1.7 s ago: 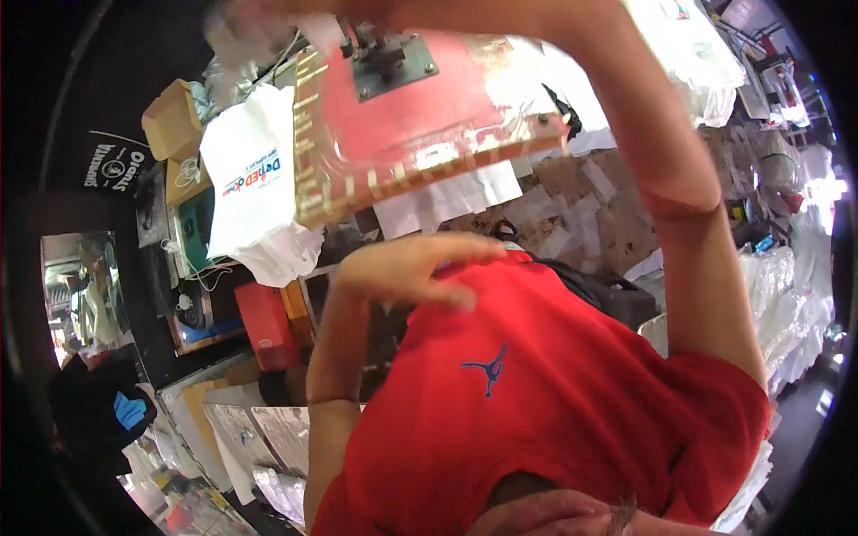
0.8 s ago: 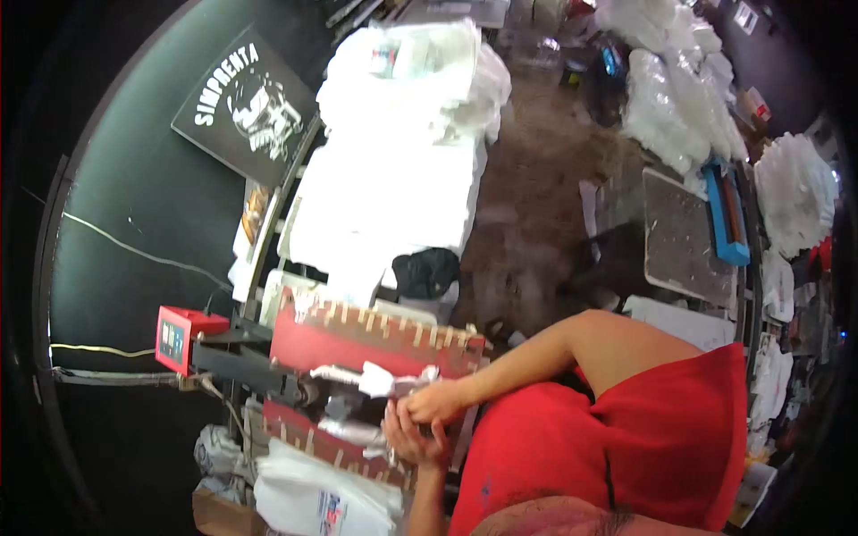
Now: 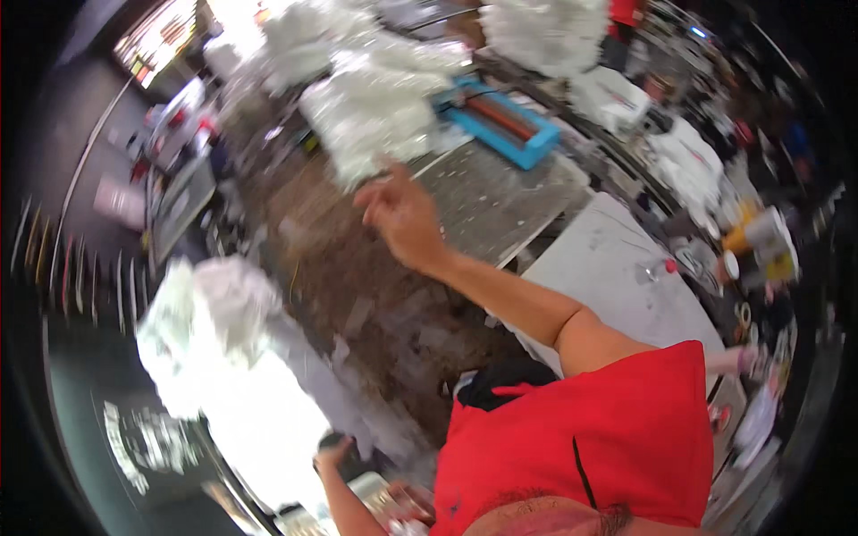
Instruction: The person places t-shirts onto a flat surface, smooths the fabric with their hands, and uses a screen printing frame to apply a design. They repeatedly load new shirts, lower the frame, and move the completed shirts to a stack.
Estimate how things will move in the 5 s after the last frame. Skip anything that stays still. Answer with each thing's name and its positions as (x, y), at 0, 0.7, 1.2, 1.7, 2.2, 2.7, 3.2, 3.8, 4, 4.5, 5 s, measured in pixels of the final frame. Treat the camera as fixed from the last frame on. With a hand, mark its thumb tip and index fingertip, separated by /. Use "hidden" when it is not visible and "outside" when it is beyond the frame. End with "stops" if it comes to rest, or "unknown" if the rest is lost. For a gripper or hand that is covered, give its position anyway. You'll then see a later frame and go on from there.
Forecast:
red heat press lid with handle: (391, 509) (391, 509) (391, 509) (391, 509) (391, 509) (391, 509) (391, 509) outside outside outside outside
black cloth wad: (335, 446) (341, 430) (340, 387) (352, 512) outside outside outside outside outside stops
left hand: (350, 434)/(337, 434) (352, 430)/(343, 431) (348, 412)/(337, 387) (383, 530)/outside outside outside outside outside outside outside outside
right hand: (376, 200)/(379, 155) (395, 182)/(390, 181) (357, 397)/(334, 371) (372, 520)/(342, 493) outside outside outside outside outside (448, 534)/outside outside

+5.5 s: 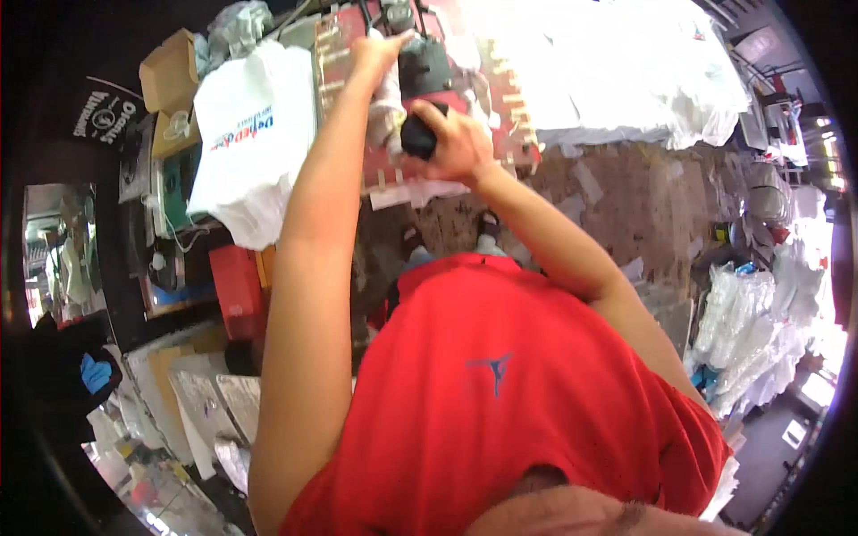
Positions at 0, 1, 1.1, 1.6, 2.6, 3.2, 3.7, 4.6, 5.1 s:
red heat press lid with handle: (426, 80) outside stops
black cloth wad: (421, 133) (473, 202) (466, 203) (457, 215) (434, 118) (451, 95) (431, 93) (401, 92) (453, 81)
left hand: (414, 32)/(383, 50) (429, 235)/(422, 203) (433, 229)/(426, 193) (439, 197)/(425, 153) (444, 197)/(431, 156) (447, 197)/(434, 158) (452, 196)/(437, 155) (458, 201)/(432, 163) (445, 211)/(427, 179)
right hand: (409, 153)/(415, 103) (494, 240)/(472, 190) (483, 241)/(467, 195) (466, 224)/(448, 209) (435, 93)/(439, 79) (442, 75)/(447, 68) (442, 91)/(447, 86) (415, 78)/(423, 72) (457, 65)/(468, 60)

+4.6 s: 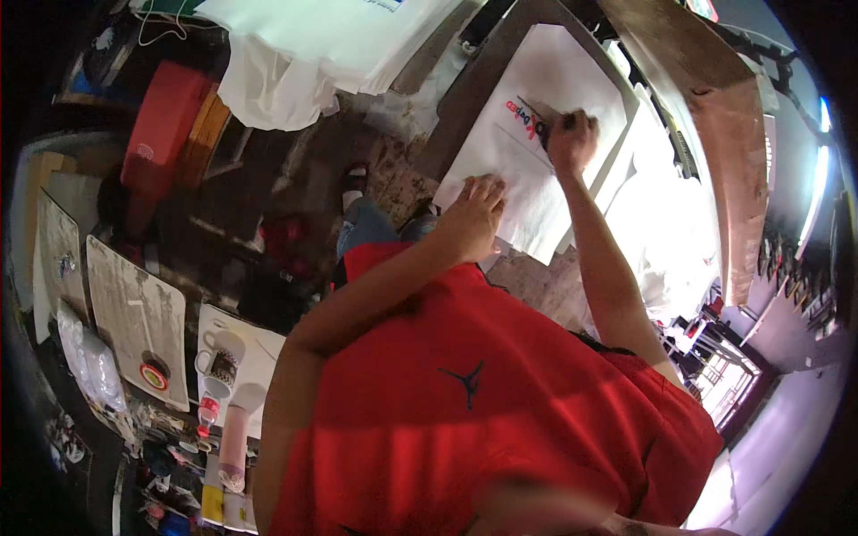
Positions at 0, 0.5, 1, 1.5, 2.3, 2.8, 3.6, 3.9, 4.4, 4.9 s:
black cloth wad: (556, 129) (584, 157) (519, 108) (479, 98) (516, 103) (584, 145) (547, 302) (587, 237) (604, 207) (604, 207)
white tote bag: (536, 141) (536, 141) (536, 141) (536, 141) (536, 141) (536, 141) (532, 141) (545, 140) (519, 86) outside
translucent logo transfer film: (539, 126) (539, 126) (539, 126) (539, 126) (539, 126) (533, 129) (525, 269) hidden hidden hidden
left hand: (495, 245)/(502, 194) (489, 256)/(493, 210) (477, 228)/(473, 184) (461, 148)/(454, 126) (471, 119)/(476, 104) (428, 159)/(411, 151) (469, 204)/(453, 199) (511, 179)/(501, 177) (500, 90)/(484, 80) outside
right hand: (555, 110)/(565, 113) (585, 134)/(593, 139) (523, 96)/(537, 89) (474, 105)/(481, 78) (496, 113)/(504, 93) (565, 145)/(583, 132) (554, 284)/(559, 284) (591, 230)/(600, 225) (478, 190)/(455, 193) (368, 32)/(374, 41)

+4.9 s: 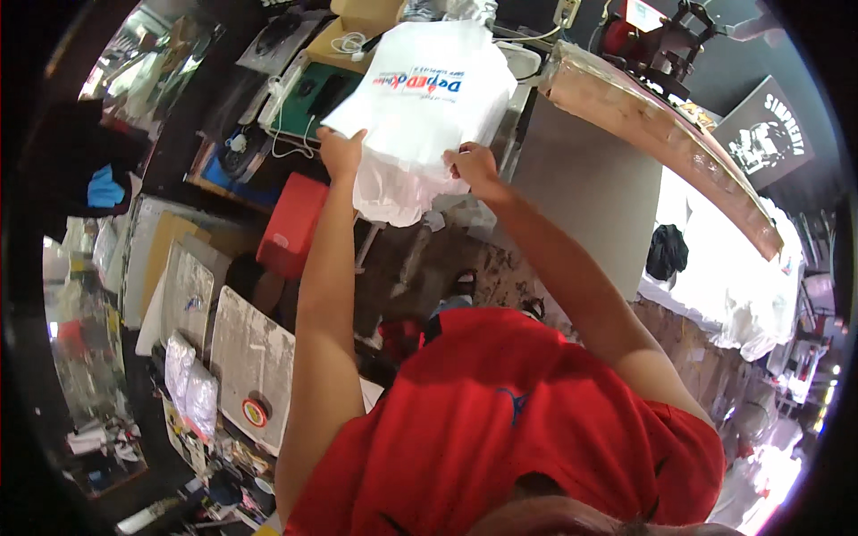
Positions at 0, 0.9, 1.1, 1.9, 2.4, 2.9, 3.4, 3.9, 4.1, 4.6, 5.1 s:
white tote bag: (422, 94) (434, 118) (419, 117) stops
white tote bag: hidden hidden hidden hidden (694, 324) (623, 269) (578, 235) (577, 235) (578, 227) (583, 218) (582, 221)
left hand: (364, 130)/(328, 124) (480, 151)/(476, 142) (666, 332)/(659, 326) (739, 422)/(733, 423) (685, 304)/(682, 307) (606, 281)/(607, 274) (523, 200)/(515, 196) (522, 201)/(514, 198) (520, 202)/(511, 197) (589, 245)/(602, 208) (584, 220)/(607, 177)
right hand: (444, 151)/(450, 157) (651, 282)/(646, 281) (669, 312)/(668, 313) (699, 294)/(698, 293) (663, 378)/(666, 369) (633, 321)/(629, 304) (622, 250)/(627, 256) (619, 250)/(627, 255) (619, 250)/(626, 256) (620, 251)/(625, 258) (597, 220)/(605, 204)

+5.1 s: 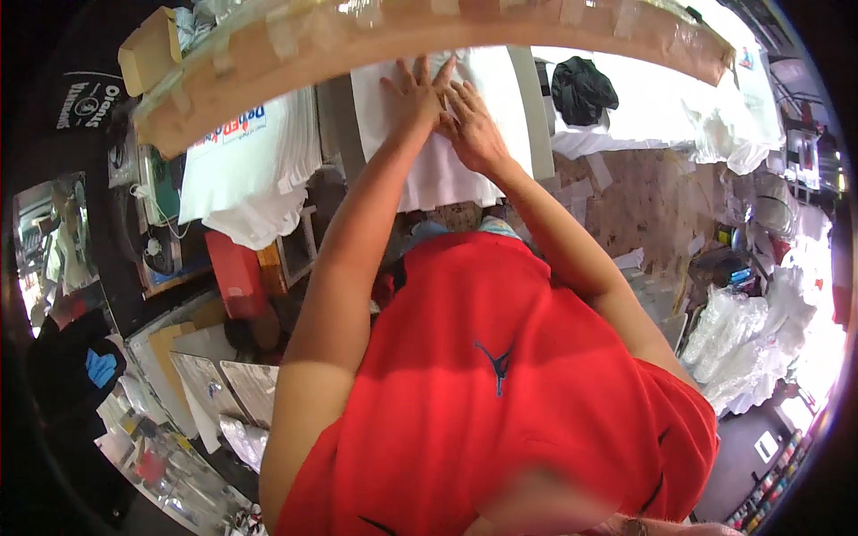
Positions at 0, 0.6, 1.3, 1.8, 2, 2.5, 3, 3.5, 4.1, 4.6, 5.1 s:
red heat press lid with handle: (416, 29) (416, 29) (416, 29) (407, 17) (468, 57) (436, 79) (456, 80) (448, 83) (466, 81) (429, 56) (429, 56)
white tote bag: (442, 121) (438, 139) stops
translucent logo transfer film: hidden hidden hidden hidden hidden (518, 44) (545, 45) (544, 29) (666, 150) (619, 266) (618, 242)
left hand: (457, 110)/(453, 52) (414, 108)/(385, 62) outside unknown
right hand: (458, 110)/(459, 86) (464, 75)/(469, 48) (551, 58)/(559, 48) (564, 83)/(566, 79) (562, 62)/(558, 58) (527, 37)/(529, 17) (552, 33)/(551, 28) (581, 21)/(580, 22) (691, 123)/(679, 114) (652, 221)/(648, 217) (612, 277)/(628, 241)

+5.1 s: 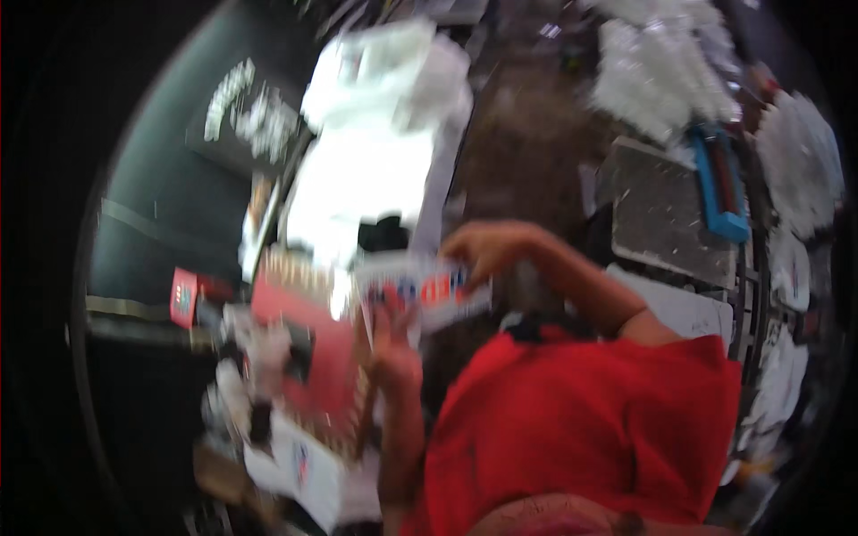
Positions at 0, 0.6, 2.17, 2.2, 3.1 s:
translucent logo transfer film: (422, 291) (429, 337) (340, 346) (340, 346) hidden
left hand: (373, 310)/(369, 290) (402, 382)/(411, 376) (381, 348)/(350, 351) (381, 348)/(350, 351) unknown
right hand: (467, 291)/(445, 266) (452, 297)/(421, 280) (360, 318)/(345, 307) (364, 325)/(347, 311) unknown

